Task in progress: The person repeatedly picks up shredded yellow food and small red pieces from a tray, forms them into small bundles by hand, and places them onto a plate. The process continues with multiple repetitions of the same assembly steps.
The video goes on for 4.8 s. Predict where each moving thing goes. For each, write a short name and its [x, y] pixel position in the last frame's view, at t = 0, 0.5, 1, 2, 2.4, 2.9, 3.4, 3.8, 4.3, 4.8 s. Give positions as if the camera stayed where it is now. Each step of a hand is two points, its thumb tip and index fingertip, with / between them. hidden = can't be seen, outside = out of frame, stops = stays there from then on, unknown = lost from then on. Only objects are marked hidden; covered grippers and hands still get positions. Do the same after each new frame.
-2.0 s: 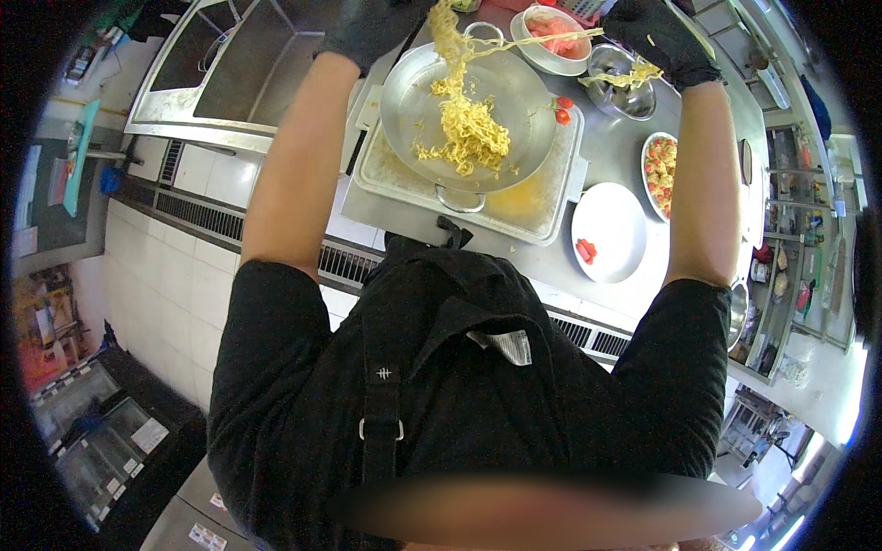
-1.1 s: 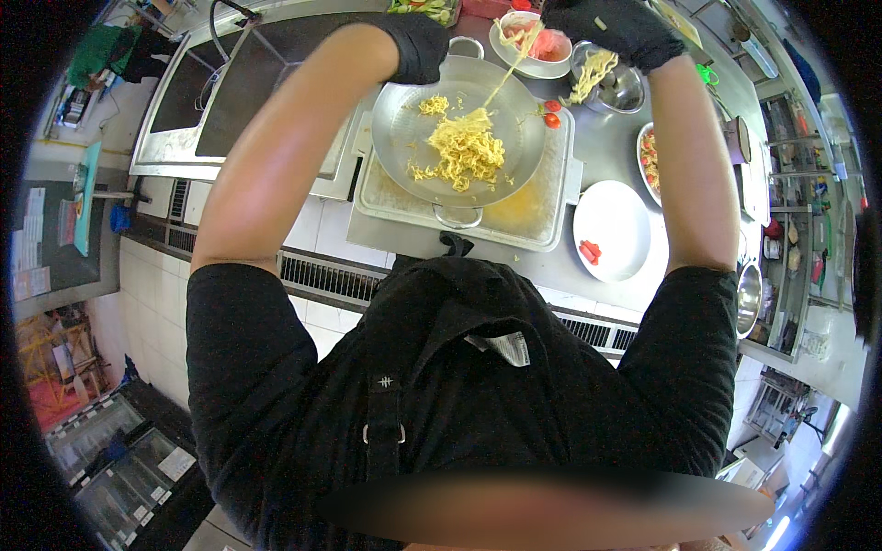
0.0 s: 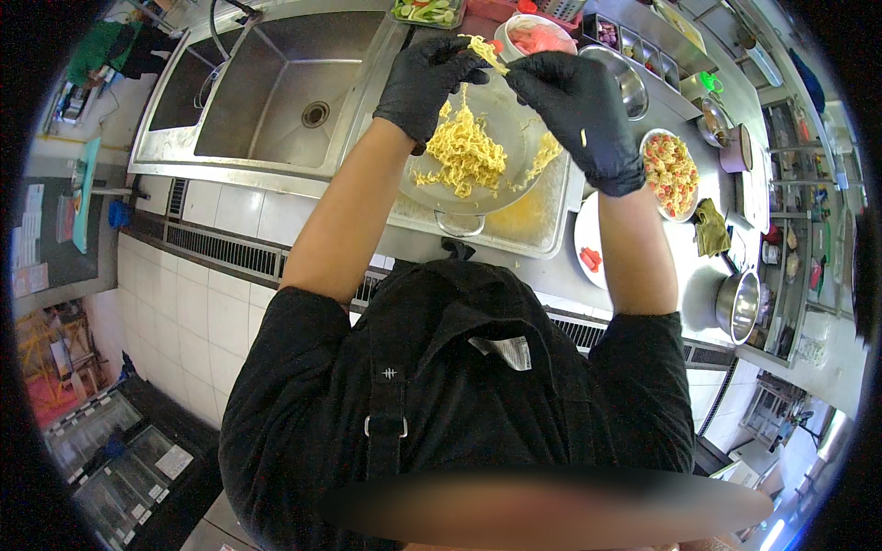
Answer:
red sausage piece: [496, 75] [512, 73] [492, 142] [491, 128] [497, 147] [498, 135] [484, 127] [475, 141] [488, 148] [491, 138]
bunch of yellow noodle strands: [491, 58] [503, 88] [504, 133] [495, 139] [501, 145] [491, 134] [481, 130] [480, 144] stops
left hand: [476, 53]/[482, 51] [488, 72]/[496, 63] [483, 141]/[488, 121] [489, 130]/[496, 116] [493, 152]/[497, 132] [482, 139]/[483, 123] [479, 136]/[481, 116] [473, 150]/[479, 128] [481, 160]/[478, 124] [481, 146]/[488, 123]
right hand: [513, 81]/[519, 81] [532, 119]/[526, 116] [509, 112]/[517, 109] [509, 148]/[502, 122] [511, 148]/[509, 138] [515, 139]/[507, 124] [484, 161]/[482, 149] [495, 172]/[490, 150] [501, 152]/[496, 135] [488, 159]/[492, 146]

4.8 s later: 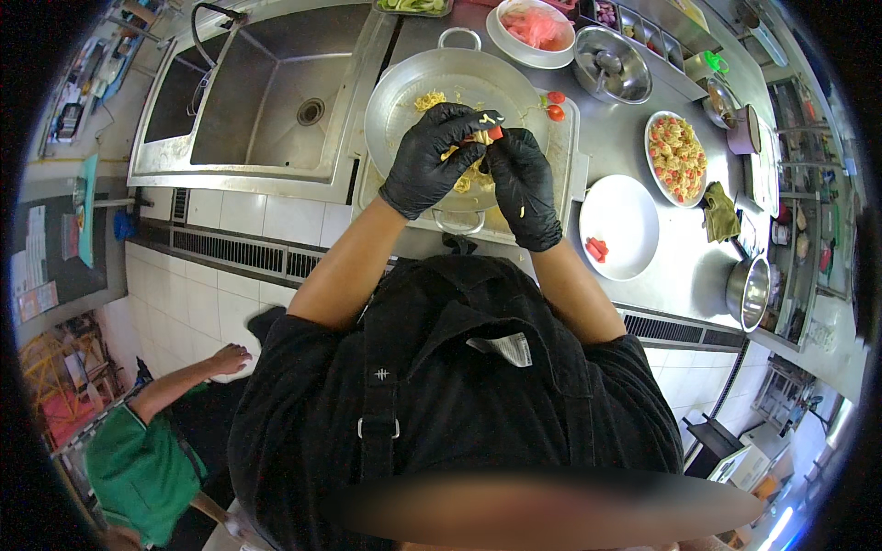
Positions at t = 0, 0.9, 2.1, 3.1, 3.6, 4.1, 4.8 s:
red sausage piece: [487, 134] [484, 161] [497, 140] [475, 146] [478, 123] [466, 113] [473, 136]
bunch of yellow noodle strands: [477, 136] [489, 157] [497, 137] [475, 155] [478, 124] [469, 119] [484, 137]
left hand: [476, 143]/[482, 119] [481, 172]/[482, 138] [488, 158]/[490, 127] [492, 162]/[485, 129] [476, 139]/[475, 114] [464, 128]/[459, 106] [470, 148]/[469, 122]
right hand: [485, 155]/[488, 141] [500, 146]/[492, 131] [525, 128]/[517, 110] [493, 150]/[490, 132] [495, 154]/[499, 138] [498, 159]/[496, 135] [500, 146]/[495, 121]

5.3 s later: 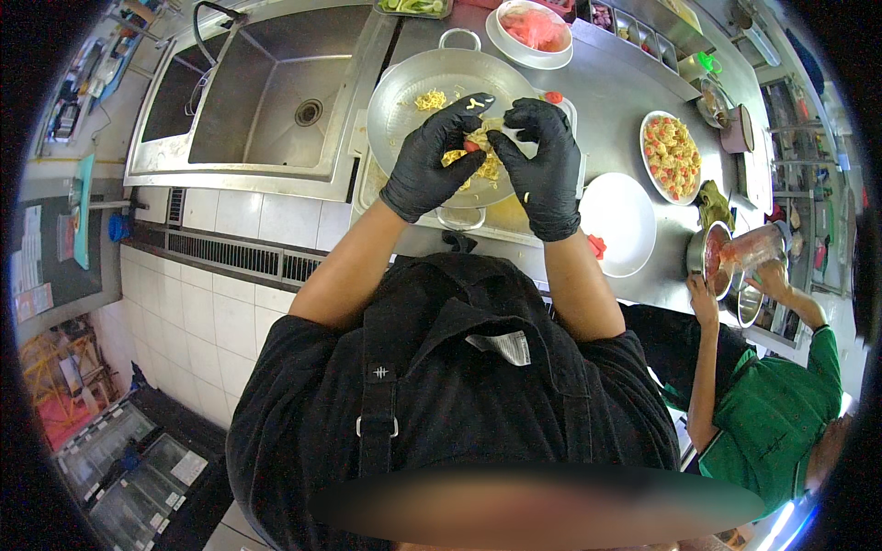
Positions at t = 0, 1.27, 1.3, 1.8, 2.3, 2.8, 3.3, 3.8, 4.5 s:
red sausage piece: [475, 143] [481, 127] [484, 127] [491, 137] [476, 140] [510, 175] [603, 180] hidden hidden
bunch of yellow noodle strands: [484, 141] [478, 127] [479, 127] [484, 133] [476, 139] [507, 172] [604, 173] hidden hidden
left hand: [482, 153]/[485, 109] [476, 133]/[475, 111] [474, 131]/[475, 110] [475, 134]/[486, 112] [474, 156]/[477, 134] [501, 155]/[502, 163] [521, 166]/[525, 162] [469, 179]/[469, 171] [495, 175]/[496, 166]
right hand: [495, 138]/[506, 120] [489, 151]/[490, 135] [488, 152]/[489, 136] [497, 152]/[504, 146] [490, 157]/[481, 141] [513, 185]/[513, 159] [617, 176]/[605, 158] [697, 143]/[696, 137] [595, 246]/[594, 239]

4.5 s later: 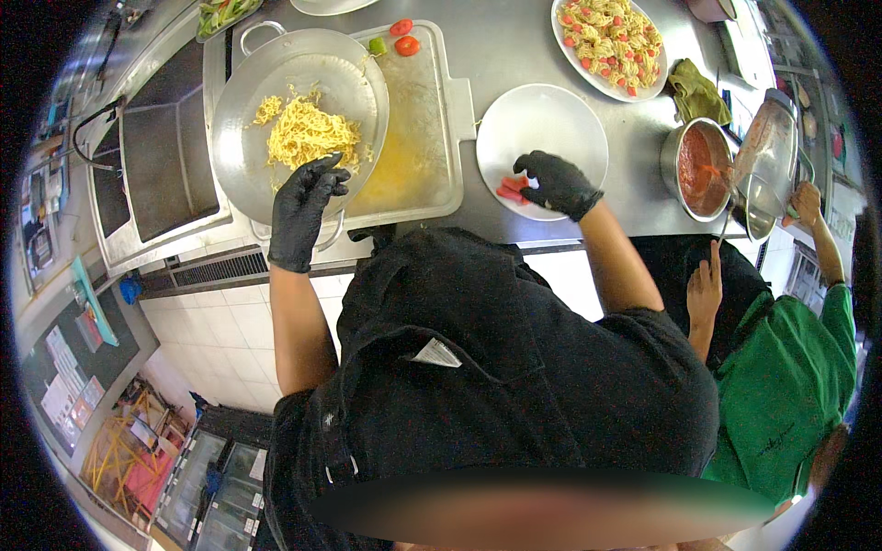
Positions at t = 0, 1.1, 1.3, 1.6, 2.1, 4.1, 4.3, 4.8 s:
red sausage piece: [514, 185] [247, 244] [237, 230] [218, 220] [183, 236] [218, 197] [210, 182] [224, 147]
bunch of yellow noodle strands: hidden [327, 127] [286, 122] [189, 107] [174, 138] hidden [150, 128] [215, 139]
left hand: [331, 177]/[337, 159] [266, 233]/[275, 220] [253, 218]/[264, 202] [232, 206]/[241, 186] [204, 216]/[192, 184] [240, 177]/[209, 141] [233, 167]/[201, 132] [248, 143]/[241, 119]
right hand: [524, 184]/[523, 175] [333, 126]/[344, 113] [290, 108]/[303, 106] [149, 62]/[156, 45] [139, 119]/[163, 102] unknown

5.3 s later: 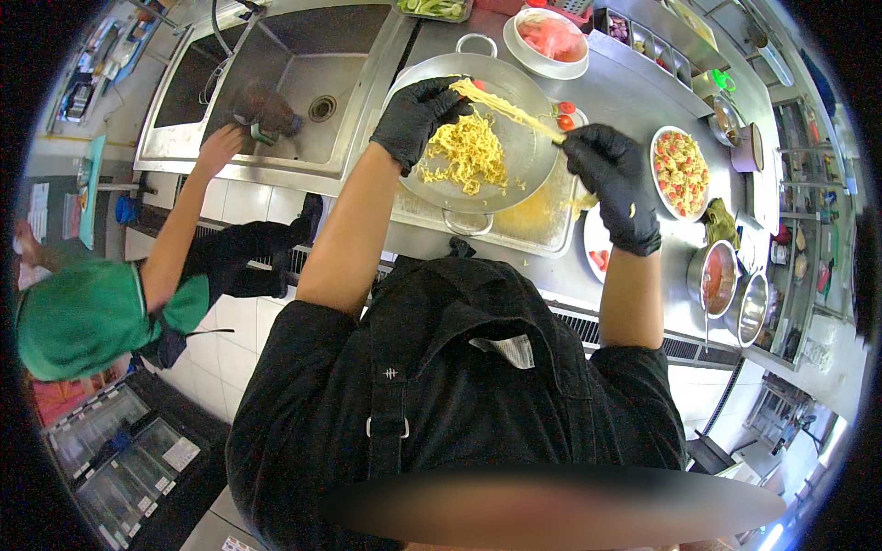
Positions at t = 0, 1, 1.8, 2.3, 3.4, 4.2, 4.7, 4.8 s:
red sausage piece: [473, 85] [498, 148] [489, 94] [514, 165] [501, 128] [492, 133] [497, 154] [498, 150]
bunch of yellow noodle strands: [507, 109] [518, 113] [493, 114] [510, 162] [497, 131] [496, 134] [499, 154] [499, 150]
left hand: [458, 96]/[466, 85] [483, 153]/[495, 138] [470, 96]/[485, 93] [500, 171]/[511, 145] [507, 141]/[504, 117] [498, 150]/[500, 123] [495, 173]/[506, 145] [497, 171]/[506, 141]
right hand: [566, 147]/[560, 151] [550, 94]/[552, 95] [516, 159]/[514, 157] [533, 141]/[530, 142] [517, 167]/[517, 151] [514, 164]/[512, 150] [518, 149]/[518, 135] [520, 147]/[521, 136]

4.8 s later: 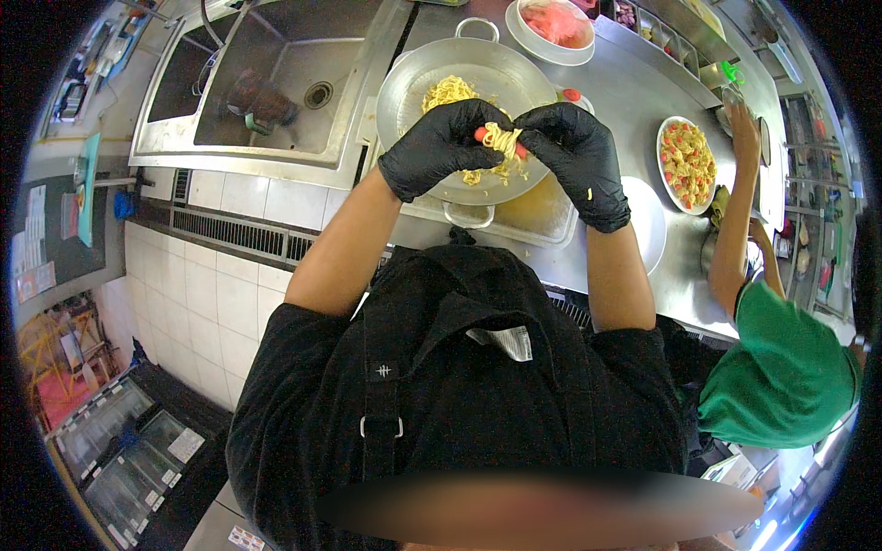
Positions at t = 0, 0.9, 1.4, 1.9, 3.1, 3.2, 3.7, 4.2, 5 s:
red sausage piece: [500, 142] [501, 125] [510, 131] [494, 126] [515, 163] [515, 159] [505, 133] [500, 132] [485, 127]
bunch of yellow noodle strands: [502, 142] [504, 126] [509, 131] [501, 133] [519, 164] [517, 160] [509, 134] [499, 139] [491, 128]
left hand: [499, 165]/[509, 133] [508, 146]/[494, 116] [515, 150]/[506, 109] [496, 140]/[496, 119] [511, 184]/[519, 151] [512, 176]/[514, 134] [503, 149]/[501, 124] [500, 155]/[494, 124] [489, 135]/[487, 122]
right hand: [524, 139]/[525, 128] [514, 147]/[511, 124] [529, 138]/[527, 127] [505, 161]/[510, 127] [531, 153]/[525, 139] [533, 147]/[525, 136] [521, 146]/[514, 128] [513, 151]/[512, 125] [506, 146]/[512, 126]

